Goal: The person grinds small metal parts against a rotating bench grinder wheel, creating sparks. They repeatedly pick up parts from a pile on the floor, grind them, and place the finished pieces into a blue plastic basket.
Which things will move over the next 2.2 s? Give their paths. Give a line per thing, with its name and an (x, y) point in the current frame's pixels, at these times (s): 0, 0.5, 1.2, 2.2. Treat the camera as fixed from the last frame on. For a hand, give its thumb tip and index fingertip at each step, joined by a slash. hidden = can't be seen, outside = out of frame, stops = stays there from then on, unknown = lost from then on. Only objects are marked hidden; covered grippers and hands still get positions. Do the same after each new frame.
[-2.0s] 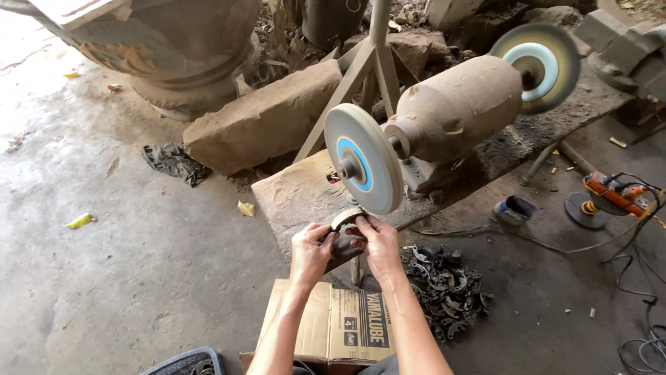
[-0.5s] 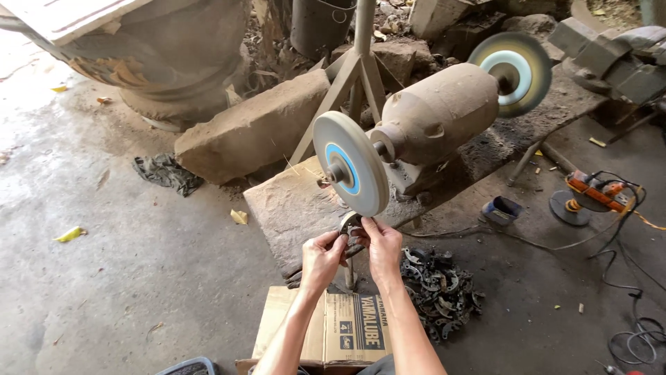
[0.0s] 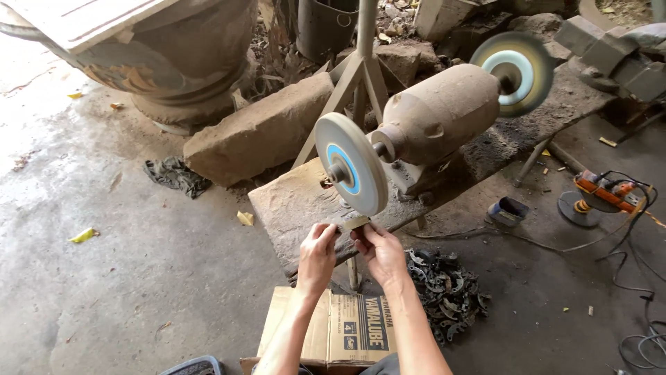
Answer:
curved metal brake shoe: (354, 224) (362, 221) (343, 224) (270, 304)
left hand: (335, 236)/(341, 227) (348, 224)/(354, 219) (331, 237)/(333, 237) (273, 342)/(273, 319)
right hand: (367, 224)/(364, 222) (380, 218)/(378, 219) (357, 225)/(357, 223) (277, 288)/(269, 291)

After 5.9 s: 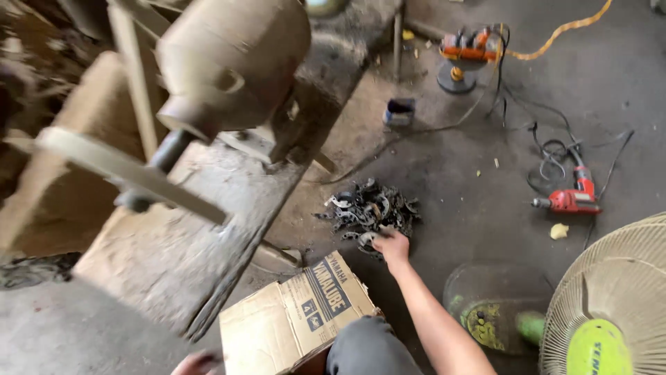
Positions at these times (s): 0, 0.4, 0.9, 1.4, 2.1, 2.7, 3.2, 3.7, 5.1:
curved metal brake shoe: (383, 232) (271, 214) (224, 218) (218, 220) (211, 221) (215, 220) (207, 225) (209, 225) (217, 224)
left hand: (214, 362)/(214, 346) (278, 258)/(260, 236) (219, 237)/(219, 233) (211, 225)/(210, 225) (206, 228)/(203, 224) (211, 227)/(208, 224) (209, 237)/(205, 233) (210, 232)/(206, 228) (219, 236)/(212, 227)
right hand: (377, 242)/(378, 232) (280, 208)/(281, 202) (246, 205)/(246, 201) (243, 202)/(242, 196) (234, 203)/(234, 199) (237, 201)/(238, 199) (226, 205)/(227, 202) (232, 201)/(233, 199) (237, 203)/(236, 198)

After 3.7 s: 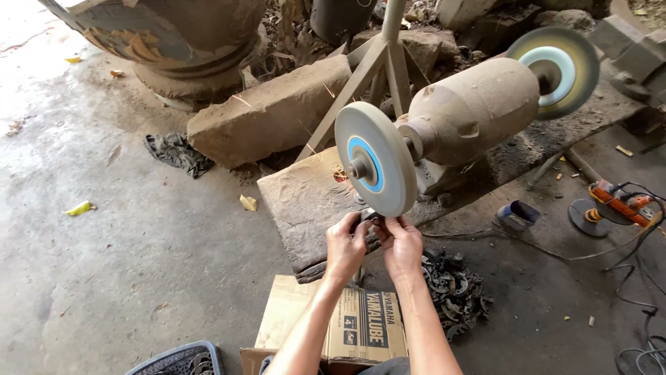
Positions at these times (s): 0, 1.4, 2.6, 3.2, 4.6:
left hand: (370, 222)/(369, 217) (370, 228)/(368, 219) (350, 228)/(348, 218) (360, 231)/(360, 225) (360, 229)/(362, 222)
right hand: (390, 210)/(389, 209) (390, 213)/(388, 209) (370, 217)/(368, 214) (377, 212)/(376, 209) (380, 212)/(377, 213)

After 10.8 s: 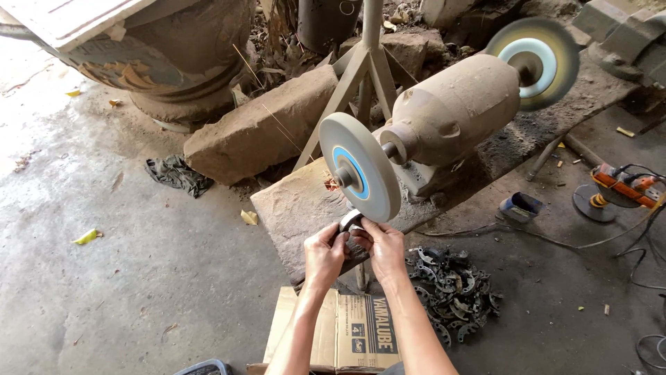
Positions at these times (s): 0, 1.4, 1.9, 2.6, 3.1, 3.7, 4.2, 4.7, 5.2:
curved metal brake shoe: (350, 219) (350, 218) (342, 221) (357, 219) (347, 225) (370, 223) (378, 225) (358, 226) (377, 224)
left hand: (345, 235)/(348, 228) (343, 235)/(341, 226) (333, 238)/(331, 229) (355, 232)/(355, 223) (339, 240)/(337, 229) (369, 229)/(371, 229) (378, 228)/(378, 225) (351, 244)/(350, 235) (375, 227)/(377, 228)
right hand: (364, 218)/(363, 220) (360, 218)/(359, 217) (353, 223)/(350, 221) (374, 219)/(374, 219) (359, 225)/(358, 223) (388, 215)/(387, 213) (398, 211)/(399, 212) (372, 225)/(371, 222) (397, 212)/(396, 214)

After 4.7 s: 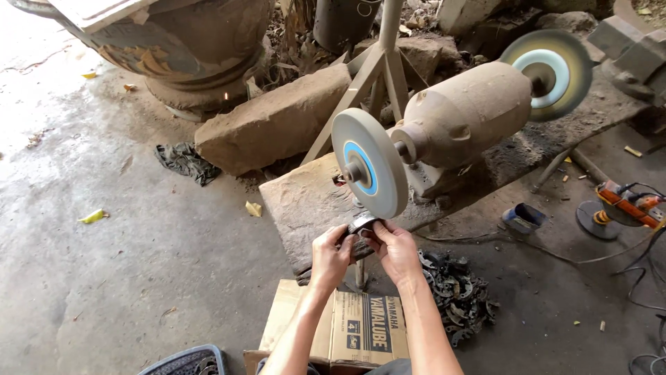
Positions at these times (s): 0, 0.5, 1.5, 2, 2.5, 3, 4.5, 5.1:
curved metal brake shoe: (362, 222) (381, 221) (376, 221) (381, 222) (376, 221) (379, 220) (353, 217) (362, 216)
left hand: (354, 238)/(353, 230) (379, 223)/(381, 224) (372, 224)/(372, 221) (378, 220)/(381, 220) (372, 224)/(371, 218) (378, 220)/(380, 218) (341, 230)/(340, 222) (357, 227)/(357, 218)
right hand: (376, 221)/(375, 219) (400, 211)/(400, 212) (396, 213)/(394, 214) (402, 209)/(402, 210) (396, 216)/(397, 215) (404, 210)/(403, 212) (364, 219)/(361, 216) (377, 215)/(374, 212)

